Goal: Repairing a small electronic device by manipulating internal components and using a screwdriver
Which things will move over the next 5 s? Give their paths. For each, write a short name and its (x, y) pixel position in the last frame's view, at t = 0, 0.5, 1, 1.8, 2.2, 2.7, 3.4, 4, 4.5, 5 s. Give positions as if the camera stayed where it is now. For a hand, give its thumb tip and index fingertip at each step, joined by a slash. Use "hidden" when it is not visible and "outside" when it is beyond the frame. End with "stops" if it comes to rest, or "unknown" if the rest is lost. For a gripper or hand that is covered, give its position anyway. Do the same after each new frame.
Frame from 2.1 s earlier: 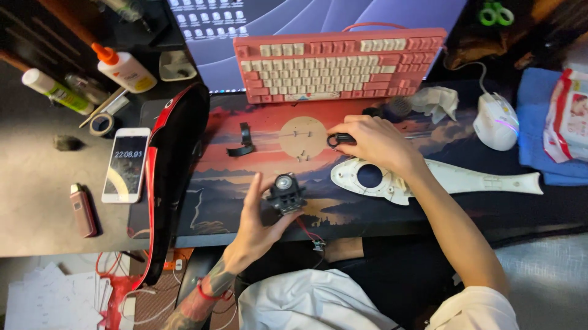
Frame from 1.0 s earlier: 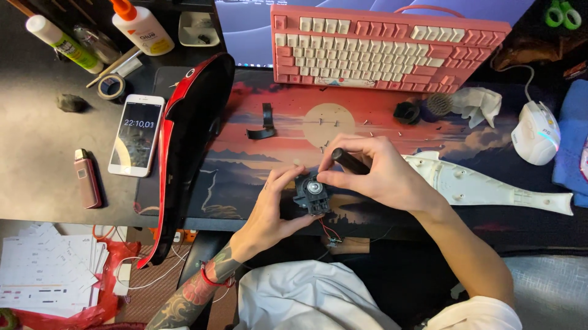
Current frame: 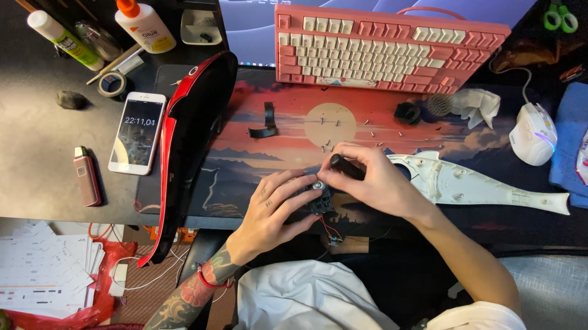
black-handled screwdriver: (347, 167) (373, 138) (358, 143) (355, 167) (355, 168) (356, 173) (400, 155) (378, 168) (368, 169) (343, 178)
left hand: (319, 211)/(320, 191) (322, 214)/(320, 191) (321, 193)/(321, 189) (317, 193)/(318, 176) (318, 193)/(319, 176) (317, 194)/(319, 175) (318, 193)/(320, 179) stops
right hand: (323, 175)/(320, 172) (361, 143)/(357, 137) (357, 153)/(357, 150) (326, 180)/(324, 182) (326, 180)/(324, 181) (330, 186)/(327, 181) (414, 161)/(395, 145) (389, 179)/(372, 163) (371, 182)/(358, 163) (355, 185)/(317, 164)

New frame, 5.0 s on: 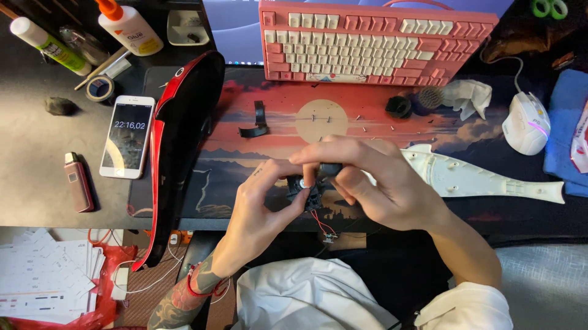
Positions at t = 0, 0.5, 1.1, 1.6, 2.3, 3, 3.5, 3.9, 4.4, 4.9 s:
black-handled screwdriver: (327, 172) (334, 167) (342, 152) (339, 157) (335, 169) (353, 166) (335, 176) (340, 161) (341, 171) (341, 170)
right hand: (338, 179)/(301, 159) (336, 166)/(333, 157) (350, 147)/(328, 123) (351, 153)/(327, 146) (341, 175)/(314, 145) (344, 176)/(348, 161) (340, 180)/(318, 179) (335, 168)/(342, 157) (333, 188)/(334, 167) (324, 188)/(345, 167)

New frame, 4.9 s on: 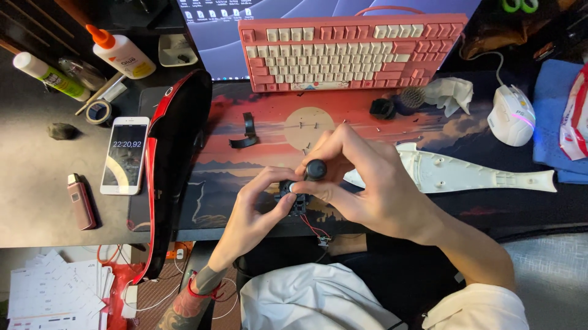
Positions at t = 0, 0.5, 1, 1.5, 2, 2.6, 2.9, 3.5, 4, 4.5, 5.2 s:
black-handled screwdriver: (313, 172) (387, 153) (367, 134) (361, 136) (368, 124) (368, 130) (358, 127) (319, 155) (315, 159) (308, 162) (309, 161)
tiny silver screw: hidden hidden hidden hidden (356, 136) (346, 137) (339, 137) (282, 184) (281, 188) (280, 189) (286, 188)
left hand: (293, 195)/(299, 181) (293, 198)/(301, 184) (301, 221)/(296, 173) (302, 219)/(294, 177) (301, 217)/(294, 176) (300, 219)/(293, 175) (301, 217)/(292, 176) (297, 217)/(288, 180) (297, 218)/(289, 180) (288, 205)/(285, 176) (288, 189)/(286, 183)
right hand: (299, 190)/(316, 169) (380, 157)/(382, 135) (363, 146)/(361, 138) (360, 147)/(364, 139) (360, 137)/(360, 129) (363, 143)/(364, 134) (340, 144)/(338, 136) (287, 186)/(283, 180) (286, 191)/(281, 185) (287, 190)/(283, 186) (289, 192)/(286, 185)

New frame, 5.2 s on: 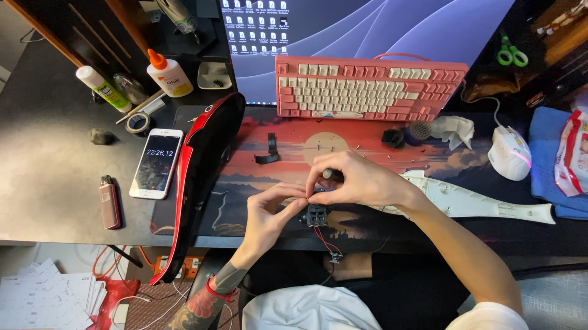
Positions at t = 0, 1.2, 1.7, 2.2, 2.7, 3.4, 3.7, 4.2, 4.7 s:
black-handled screwdriver: (332, 175) (334, 165) (331, 165) (326, 172) (305, 180) (320, 176) (317, 177) (315, 175) (306, 175)
right hand: (312, 202)/(310, 195) (337, 164)/(329, 164) (333, 166)/(323, 166) (317, 182)/(312, 179) (311, 179)/(282, 164) (312, 180)/(318, 170) (319, 172)/(304, 173) (318, 167)/(299, 170) (310, 175)/(283, 165)

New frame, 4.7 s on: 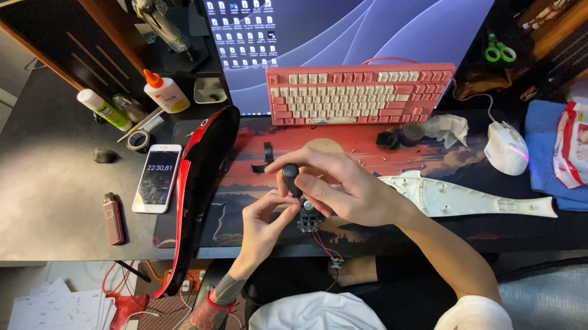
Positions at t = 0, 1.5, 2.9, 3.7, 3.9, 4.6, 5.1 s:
black-handled screwdriver: (293, 181) (302, 185) (300, 181) (306, 179) (308, 176) (304, 177) (301, 181)
left hand: (297, 207)/(298, 204) (312, 230)/(294, 205) (314, 233)/(295, 205) stops
right hand: (297, 181)/(271, 173) (298, 192)/(289, 182) (302, 188)/(275, 164) (295, 188)/(280, 179) (305, 185)/(283, 187) (290, 197)/(299, 179) (296, 195)/(300, 188)

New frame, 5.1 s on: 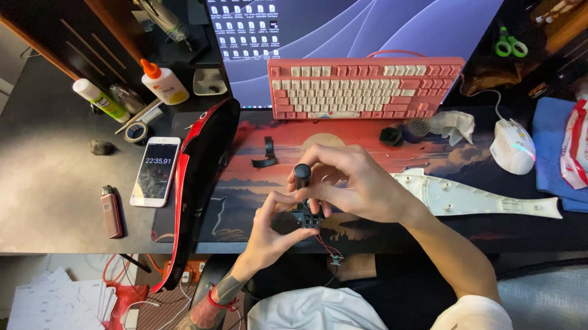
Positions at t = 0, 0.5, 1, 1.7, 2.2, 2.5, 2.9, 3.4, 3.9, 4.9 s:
black-handled screwdriver: (302, 180) (305, 173) (307, 179) (310, 176) (310, 180) (303, 181) (310, 184) (315, 180) (311, 177) (316, 180)
left hand: (315, 232)/(296, 206) (314, 233)/(295, 206) (314, 232)/(295, 205) (314, 234)/(297, 206) (314, 231)/(293, 207) (315, 233)/(293, 210) (316, 234)/(294, 198) stops
right hand: (296, 194)/(300, 187) (295, 191)/(295, 168) (300, 195)/(304, 184) (308, 182)/(281, 173) (295, 203)/(308, 186) (288, 201)/(299, 182) (304, 194)/(292, 192) (297, 201)/(315, 184) (307, 193)/(292, 172) (298, 191)/(323, 180)

